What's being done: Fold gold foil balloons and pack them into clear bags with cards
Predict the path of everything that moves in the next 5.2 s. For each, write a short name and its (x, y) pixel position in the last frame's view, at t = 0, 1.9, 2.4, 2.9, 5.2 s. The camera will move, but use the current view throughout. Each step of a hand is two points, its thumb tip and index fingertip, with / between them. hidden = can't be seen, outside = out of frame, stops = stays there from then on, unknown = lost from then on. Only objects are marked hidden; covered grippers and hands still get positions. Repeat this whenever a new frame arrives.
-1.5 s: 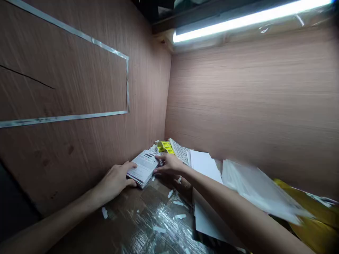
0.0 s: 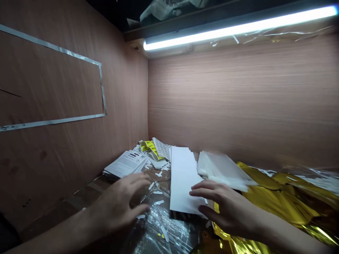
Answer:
gold foil balloon: (241, 242) (241, 242) outside (251, 247) outside

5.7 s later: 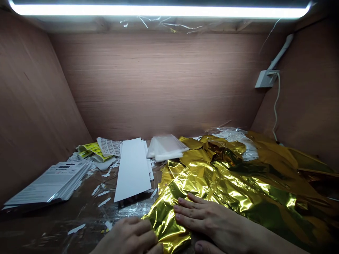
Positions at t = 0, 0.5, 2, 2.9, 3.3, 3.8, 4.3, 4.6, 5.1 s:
gold foil balloon: (172, 215) (176, 213) (180, 210) (176, 208) (178, 209) (185, 207) (185, 205) (180, 210) (179, 213)
right hand: outside/(175, 220) (195, 208)/(182, 195) (197, 210)/(184, 208) (201, 233)/(193, 232) (203, 222)/(194, 229) (199, 199)/(190, 174) (200, 196)/(196, 189) (199, 215)/(189, 200) (195, 226)/(186, 222)

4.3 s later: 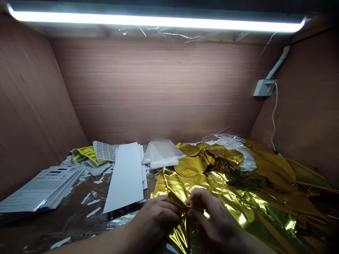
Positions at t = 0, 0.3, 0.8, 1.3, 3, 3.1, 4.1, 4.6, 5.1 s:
gold foil balloon: (180, 215) (174, 214) (172, 214) (169, 212) (166, 204) (165, 204) (164, 200) (171, 198) (164, 221)
white folding card with printed back: (125, 176) (125, 176) (125, 176) (125, 176) (125, 167) (125, 167) (128, 168) (137, 177) (149, 189)
left hand: (175, 219)/(183, 227) (161, 218)/(168, 222) (163, 211)/(172, 213) (170, 223)/(174, 216) (112, 200)/(122, 202) (111, 195)/(125, 195) (117, 199)/(117, 204) unknown
right hand: (194, 210)/(190, 203) (192, 231)/(182, 216) (187, 245)/(178, 239) (184, 232)/(173, 228) (171, 192)/(179, 187) (171, 192)/(178, 187) (172, 196)/(177, 190) (179, 185)/(183, 181) (172, 222)/(173, 222)

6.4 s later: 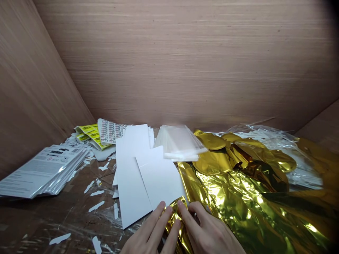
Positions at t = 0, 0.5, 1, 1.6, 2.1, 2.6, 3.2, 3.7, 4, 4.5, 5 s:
gold foil balloon: (177, 226) (176, 226) (180, 228) (186, 231) hidden hidden hidden hidden hidden hidden hidden
white folding card with printed back: (162, 187) (162, 187) (166, 192) (165, 186) (188, 231) (188, 233) (184, 229) (187, 170) (189, 171) (186, 172) (179, 181)
right hand: (193, 221)/(180, 200) (189, 216)/(178, 198) (188, 196)/(184, 178) (182, 186)/(182, 181) (192, 193)/(185, 199) (188, 238)/(182, 198) (184, 218)/(182, 168) (204, 182)/(195, 192) (204, 185)/(195, 197) (198, 186)/(187, 204) (196, 191)/(188, 208)

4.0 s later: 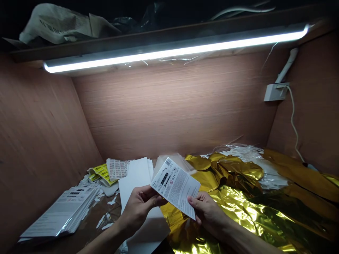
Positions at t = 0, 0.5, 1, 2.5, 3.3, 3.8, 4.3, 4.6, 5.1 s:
white folding card with printed back: (176, 187) (176, 190) (171, 198) (164, 219) (167, 208) (168, 205) (170, 201) (169, 201) (171, 202)
clear plastic bag: (177, 159) (177, 159) (177, 159) (174, 169) (155, 169) (156, 168) (154, 165) (153, 163) (153, 166)
left hand: (163, 197)/(169, 188) (161, 190)/(165, 186) (155, 187)/(161, 188) (175, 166)/(165, 172) (156, 164)/(155, 164) (162, 160)/(163, 164) unknown
right hand: (188, 197)/(187, 212) (186, 200)/(183, 221) (185, 204)/(184, 224) (183, 223)/(184, 233) (184, 213)/(177, 223) (184, 209)/(178, 216) (184, 205)/(179, 212) (185, 207)/(178, 210) (186, 205)/(181, 214)

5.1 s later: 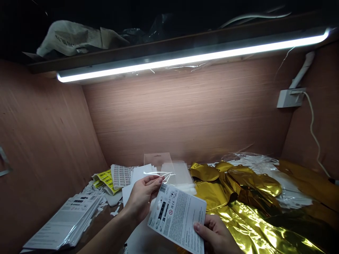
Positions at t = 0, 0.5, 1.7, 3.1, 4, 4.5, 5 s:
white folding card with printed back: (178, 218) (183, 210) (188, 204) (188, 206) (190, 203) (190, 202) (189, 206)
clear plastic bag: (159, 176) (162, 182) (164, 183) (169, 185) (172, 188) (173, 190) (175, 196)
left hand: (161, 180)/(160, 176) (160, 183)/(163, 180) (165, 187)/(168, 183) (172, 193)/(176, 194) (169, 191)/(175, 194) (172, 197)/(178, 199) (170, 192)/(173, 192)
right hand: (195, 223)/(189, 233) (198, 214)/(194, 225) (201, 209)/(200, 218) (198, 215)/(197, 228) (202, 210)/(203, 225) (203, 209)/(204, 222) (200, 214)/(200, 231)

